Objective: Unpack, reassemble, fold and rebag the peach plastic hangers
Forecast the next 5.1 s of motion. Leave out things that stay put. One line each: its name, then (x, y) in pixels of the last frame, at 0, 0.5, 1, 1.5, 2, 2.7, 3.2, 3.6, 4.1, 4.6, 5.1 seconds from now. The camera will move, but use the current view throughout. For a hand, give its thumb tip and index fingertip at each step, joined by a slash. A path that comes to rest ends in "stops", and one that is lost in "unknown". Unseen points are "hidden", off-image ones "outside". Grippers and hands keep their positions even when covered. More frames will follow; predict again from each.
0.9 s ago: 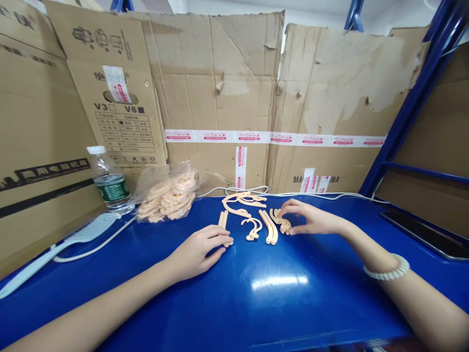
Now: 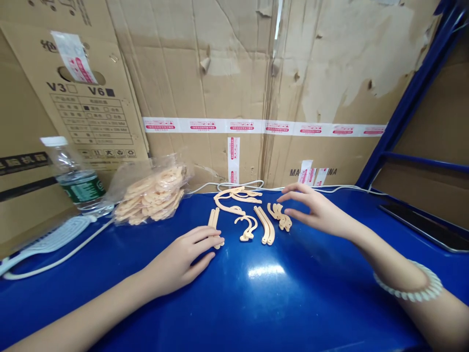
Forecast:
peach folding plastic hanger: (227, 199) (227, 199) (227, 199) (227, 199) (227, 199) (223, 198) (219, 200) (226, 192) (261, 219) (261, 260) (242, 249)
left hand: (211, 252)/(226, 244) (208, 252)/(224, 235) (210, 252)/(223, 246) (209, 255)/(218, 258) (210, 263)/(216, 271) (208, 263)/(213, 272) (208, 264)/(214, 273) (207, 265)/(214, 274) (213, 256)/(223, 250) (252, 262)/(252, 247) (224, 237)/(222, 230)
right hand: (285, 211)/(278, 206) (289, 217)/(283, 213) (286, 221)/(279, 214) (284, 212)/(280, 207) (264, 214)/(258, 208) (232, 209)/(222, 190) (225, 201)/(226, 196) (228, 187)/(230, 186) (273, 203)/(271, 204) (265, 241)/(266, 236) (267, 225)/(271, 233)

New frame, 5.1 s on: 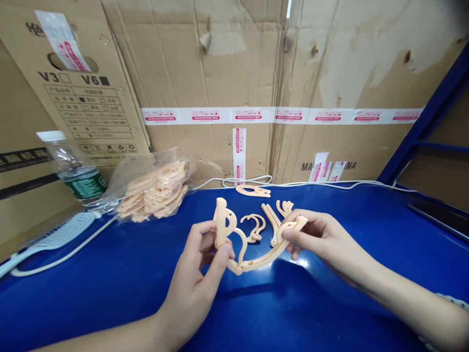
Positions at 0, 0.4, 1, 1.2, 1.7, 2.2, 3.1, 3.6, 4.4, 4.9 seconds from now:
peach folding plastic hanger: (249, 256) (235, 254) (226, 311) (225, 318) (225, 328) (223, 330) (221, 280) (230, 278) (240, 262) (237, 257)
peach hanger end piece: (293, 230) (299, 195) (298, 256) (298, 260) (309, 304) (314, 336) (305, 212) (304, 215) (302, 224) (302, 224)
curved peach hanger arm: hidden hidden hidden hidden hidden hidden hidden hidden (259, 230) (281, 233)
left hand: (227, 244)/(226, 234) (216, 229)/(219, 229) (258, 272)/(258, 266) (258, 275)/(262, 281) (252, 277)/(244, 302) (254, 278)/(243, 306) (243, 247)/(243, 240) (240, 246)/(246, 234) (242, 245)/(248, 252) (240, 240)/(244, 244)
right hand: (280, 232)/(284, 240) (286, 216)/(284, 221) (264, 269)/(267, 268) (266, 266)/(266, 274) (278, 286)/(260, 289) (282, 308)/(259, 314) (307, 206)/(297, 203) (294, 215)/(289, 205) (261, 281)/(258, 279) (268, 266)/(270, 279)

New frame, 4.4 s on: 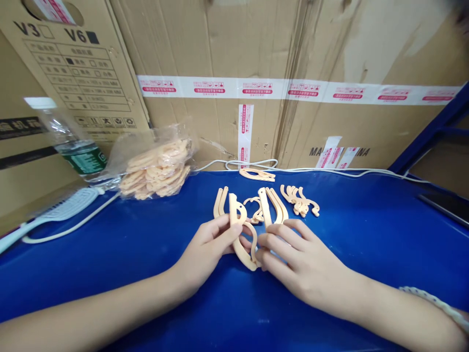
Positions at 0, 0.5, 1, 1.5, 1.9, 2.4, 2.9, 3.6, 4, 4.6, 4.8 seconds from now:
peach folding plastic hanger: (245, 240) (242, 235) (236, 230) (239, 233) (239, 233) (242, 236) (242, 239) (237, 227) (248, 236) (253, 246) (235, 261)
curved peach hanger arm: (265, 210) (288, 214) (315, 199) (285, 205) stops
peach hanger end piece: hidden hidden hidden hidden hidden hidden (237, 208) (275, 220) (285, 255) (278, 253) (279, 244)
peach hanger hook: (251, 232) (251, 227) (247, 225) (249, 226) (250, 226) (252, 229) (255, 225) (248, 268) (233, 270) (228, 294) (230, 296)
left hand: (246, 224)/(251, 232) (244, 219)/(247, 223) (237, 214)/(244, 222) (243, 214)/(245, 226) (245, 214)/(247, 227) (247, 217)/(250, 226) (249, 221)/(249, 229) (241, 218)/(244, 229) (242, 237)/(252, 225) (252, 248)/(242, 252) (249, 238)/(242, 252)
right hand: (264, 259)/(260, 257) (272, 245)/(272, 258) (291, 223)/(285, 231) (293, 218)/(289, 228) (296, 218)/(289, 227) (289, 226)/(272, 223) (272, 266)/(251, 263) (276, 229)/(264, 208) (266, 239)/(263, 248) (264, 253)/(273, 276) (273, 248)/(285, 273)

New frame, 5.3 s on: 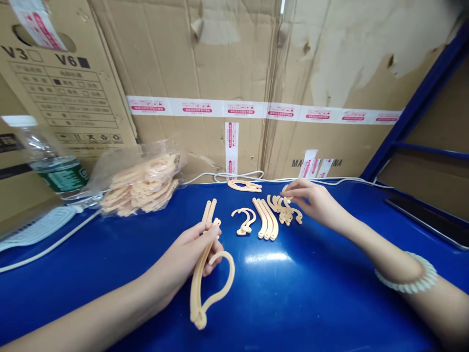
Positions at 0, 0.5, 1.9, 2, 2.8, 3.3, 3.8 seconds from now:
peach folding plastic hanger: (201, 278) (214, 269) (212, 264) (186, 247) (205, 218) (207, 212) (203, 208)
peach hanger end piece: (292, 205) (280, 208) hidden hidden hidden hidden hidden
peach hanger hook: (224, 282) (243, 261) (253, 280) (270, 260) (260, 227) (242, 223) (237, 210)
left hand: (224, 223)/(221, 237) (213, 220)/(214, 233) (236, 277)/(235, 292) (235, 276)/(233, 292) (207, 238)/(214, 237) (220, 240)/(224, 233) (212, 234)/(217, 225)
right hand: (291, 196)/(280, 199) (285, 209)/(268, 205) (249, 288)/(246, 278) (252, 271)/(250, 265) (254, 233)/(248, 228) (238, 231)/(232, 231) (249, 226)/(241, 209)

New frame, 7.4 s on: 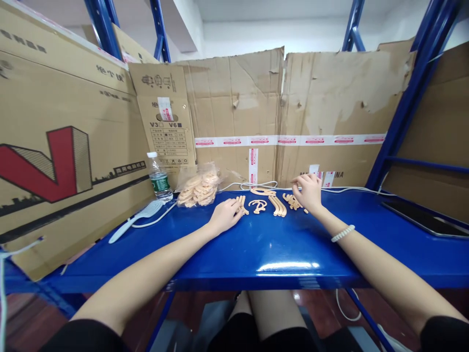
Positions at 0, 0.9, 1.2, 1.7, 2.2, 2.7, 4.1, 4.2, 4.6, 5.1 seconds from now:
peach folding plastic hanger: (262, 192) (262, 192) (262, 192) (262, 191) (259, 188) (259, 199) (257, 218) (254, 222) (251, 235) (250, 248)
peach hanger end piece: hidden hidden hidden hidden hidden hidden (283, 179) (282, 185) (279, 199) (280, 226)
left hand: (245, 212)/(244, 205) (243, 210)/(243, 204) (244, 210)/(243, 205) (243, 209)/(243, 209) (241, 206)/(246, 207) (245, 204)/(249, 193) (248, 204)/(245, 215) (252, 208)/(247, 217) (262, 218)/(257, 222) (259, 226)/(258, 236)
right hand: (296, 184)/(291, 187) (304, 184)/(298, 185) (284, 189)/(285, 187) (265, 191)/(266, 189) (261, 186)/(263, 185) (266, 191)/(264, 192) (275, 195)/(279, 199) (272, 201)/(276, 202) (266, 214)/(267, 216) (269, 227)/(264, 231)

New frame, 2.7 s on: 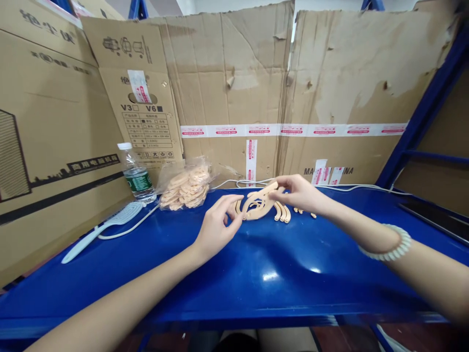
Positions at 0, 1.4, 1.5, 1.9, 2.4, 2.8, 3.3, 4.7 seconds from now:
peach folding plastic hanger: (259, 202) (256, 229) (253, 234) (248, 251) (247, 271) (237, 269) (237, 241) (251, 238)
peach hanger end piece: hidden (295, 182) (294, 191) (290, 213) (294, 257) (304, 268) (309, 201) (309, 207)
left hand: (241, 213)/(246, 198) (245, 213)/(241, 226) (250, 219)/(244, 231) (263, 233)/(256, 237) (259, 243)/(258, 256) (262, 239)/(256, 253) (250, 219)/(253, 217) (261, 232)/(257, 226)
right hand: (268, 195)/(266, 196) (281, 201)/(285, 205) (277, 210)/(281, 209) (269, 227)/(271, 230) (273, 248)/(267, 252) (278, 246)/(272, 255) (306, 202)/(301, 202) (266, 255)/(256, 250)

